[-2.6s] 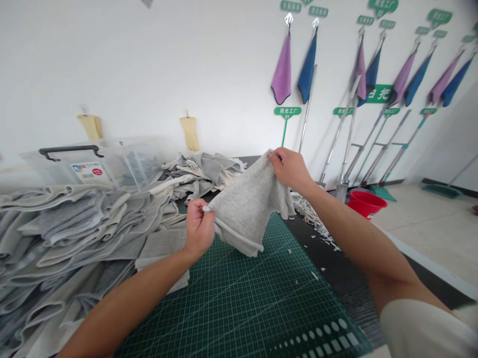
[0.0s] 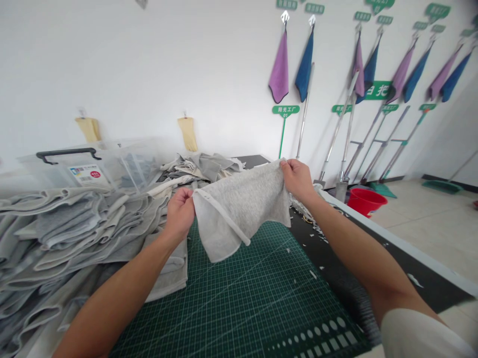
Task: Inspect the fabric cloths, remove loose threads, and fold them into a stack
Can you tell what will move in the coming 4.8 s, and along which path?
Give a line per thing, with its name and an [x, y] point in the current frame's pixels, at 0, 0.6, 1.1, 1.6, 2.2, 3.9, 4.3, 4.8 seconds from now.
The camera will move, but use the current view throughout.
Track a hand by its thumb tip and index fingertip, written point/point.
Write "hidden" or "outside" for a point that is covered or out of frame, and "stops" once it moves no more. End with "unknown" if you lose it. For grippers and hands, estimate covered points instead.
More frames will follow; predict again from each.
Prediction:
gray fabric cloth: [240, 206] [251, 201] [255, 195] [248, 193] [256, 203] [240, 242] [241, 242] [244, 233]
left hand: [199, 198]/[195, 199] [208, 206]/[208, 207] [206, 216]/[212, 215] [191, 199]/[190, 196] [226, 221]/[222, 204] [214, 218]/[211, 214] [219, 223]/[217, 213] [207, 298]/[222, 257]
right hand: [283, 161]/[283, 172] [286, 154]/[283, 165] [295, 143]/[292, 155] [289, 146]/[286, 158] [271, 140]/[269, 156] [264, 195]/[264, 204] [266, 206]/[266, 200] [232, 272]/[231, 253]

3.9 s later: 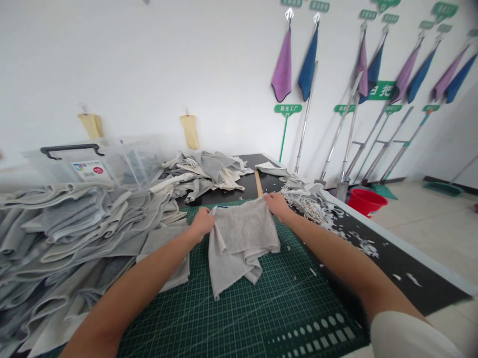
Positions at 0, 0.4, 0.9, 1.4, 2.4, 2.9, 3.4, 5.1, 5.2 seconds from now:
gray fabric cloth: [241, 239] [243, 239] [246, 230] [246, 228] [231, 255] [229, 251] [227, 232] [251, 282] [251, 282]
left hand: [216, 216]/[213, 211] [222, 221]/[219, 210] [209, 293]/[224, 254] [223, 256]/[219, 258] [213, 218]/[216, 221] [196, 203]/[197, 212] [188, 177]/[191, 187] [180, 355]/[190, 357] [188, 334]/[198, 338]
right hand: [266, 194]/[266, 202] [268, 204]/[268, 198] [234, 268]/[233, 249] [234, 240]/[235, 242] [229, 247]/[229, 225] [252, 218]/[250, 219] [266, 182]/[262, 182] [321, 321]/[306, 315] [312, 303]/[301, 299]

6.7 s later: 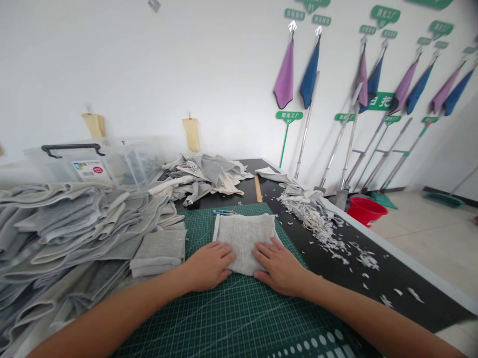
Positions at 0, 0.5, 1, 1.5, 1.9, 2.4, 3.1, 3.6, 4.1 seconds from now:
gray fabric cloth: [244, 240] [235, 242] [230, 250] [230, 251] [230, 250] [224, 251] [217, 272] [228, 263] [235, 259]
left hand: [230, 274]/[238, 258] [228, 278]/[232, 273] [235, 329]/[246, 270] [239, 333]/[246, 275] [238, 334]/[245, 275] [239, 331]/[245, 274] [235, 320]/[242, 269] [230, 304]/[239, 257] [214, 268]/[225, 248]
right hand: [257, 276]/[253, 254] [258, 265]/[246, 255] [258, 245]/[248, 244] [258, 228]/[267, 235] [257, 228]/[260, 231] [245, 242]/[243, 238] [253, 316]/[231, 286] [256, 269]/[243, 257] [259, 253]/[254, 250]

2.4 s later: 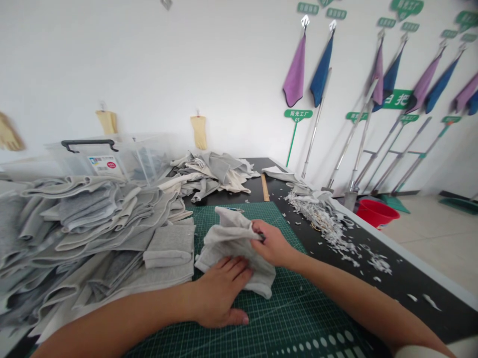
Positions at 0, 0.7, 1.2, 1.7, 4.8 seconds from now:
gray fabric cloth: [235, 247] [230, 267] [239, 259] [248, 256] [149, 195]
left hand: [249, 325]/[254, 271] [245, 314]/[251, 266] [239, 298]/[249, 253] [224, 263]/[235, 244] [210, 188]/[208, 186]
right hand: [254, 239]/[252, 235] [262, 312]/[240, 281] [265, 266]/[252, 254] [269, 250]/[264, 248] [262, 266]/[259, 267]

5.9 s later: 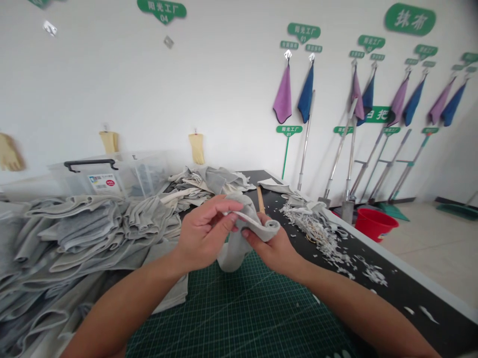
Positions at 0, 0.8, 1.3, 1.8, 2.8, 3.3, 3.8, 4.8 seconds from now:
gray fabric cloth: [240, 231] [237, 231] [230, 222] [241, 242] [242, 282] [243, 279] [234, 261] [238, 269]
left hand: [233, 215]/[240, 201] [240, 231]/[249, 228] [205, 223]/[211, 214] [243, 241]/[238, 217] [236, 229]/[238, 227] [235, 228]/[236, 225] [220, 217]/[220, 211] [236, 236]/[232, 214]
right hand: [246, 233]/[245, 221] [238, 239]/[240, 221] [258, 228]/[251, 226] [256, 236]/[255, 231] [236, 254]/[236, 235] [248, 242]/[243, 242] [289, 215]/[292, 220] [249, 236]/[244, 240]

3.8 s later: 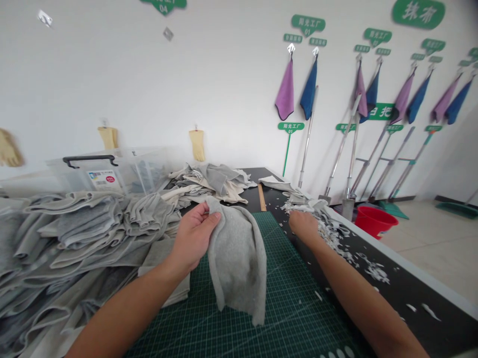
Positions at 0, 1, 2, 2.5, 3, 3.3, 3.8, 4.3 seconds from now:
gray fabric cloth: [238, 259] [242, 267] [262, 245] [260, 247] [260, 250] [262, 245] [264, 235] [270, 223]
left hand: [223, 214]/[224, 208] [240, 233]/[235, 212] [243, 242]/[245, 218] [243, 233]/[241, 225] [229, 227]/[226, 230] [231, 226]/[226, 232] [247, 270]/[261, 264] [257, 280]/[265, 252]
right hand: [291, 212]/[294, 217] [253, 233]/[247, 238] [287, 205]/[279, 205] [291, 206]/[282, 201] [290, 207]/[283, 200] [293, 205]/[287, 199] [288, 206]/[285, 201] [295, 203]/[292, 193]

